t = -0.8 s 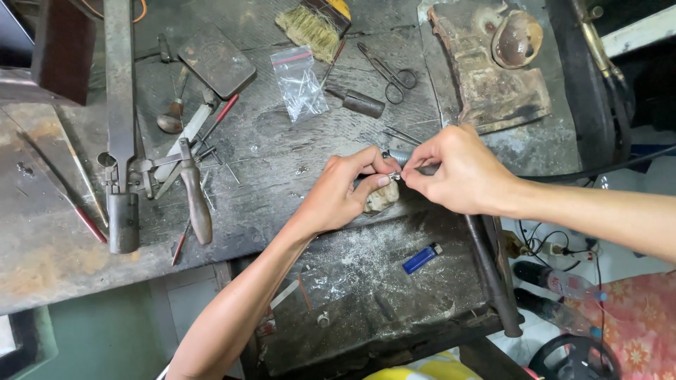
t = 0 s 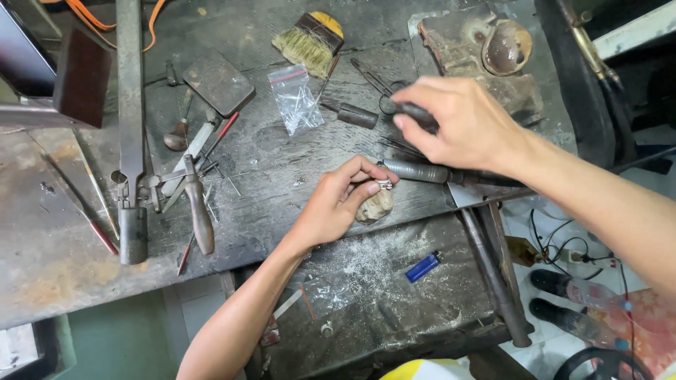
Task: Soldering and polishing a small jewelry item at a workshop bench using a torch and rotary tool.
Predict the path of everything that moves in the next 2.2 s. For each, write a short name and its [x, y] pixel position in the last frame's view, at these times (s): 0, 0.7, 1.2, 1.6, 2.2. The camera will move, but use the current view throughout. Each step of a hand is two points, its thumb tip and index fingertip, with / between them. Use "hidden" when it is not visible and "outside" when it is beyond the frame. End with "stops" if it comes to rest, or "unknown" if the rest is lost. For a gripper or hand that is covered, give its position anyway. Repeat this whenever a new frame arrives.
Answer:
small silver ring: [386, 185] [372, 178] [366, 172] [368, 175] [371, 176]
gray rotary tool handpiece: [417, 171] [417, 171] [415, 172] [459, 188] [499, 216]
hand tool with dark bulbous handle: [412, 112] [374, 47] stops
left hand: [379, 186]/[386, 179] [365, 184]/[367, 157] [362, 178]/[358, 156] [356, 177]/[365, 156] [365, 183]/[373, 166]
right hand: [405, 120]/[398, 107] [409, 119]/[404, 97] [429, 182]/[423, 168] [461, 194]/[472, 174] [504, 217]/[502, 202]

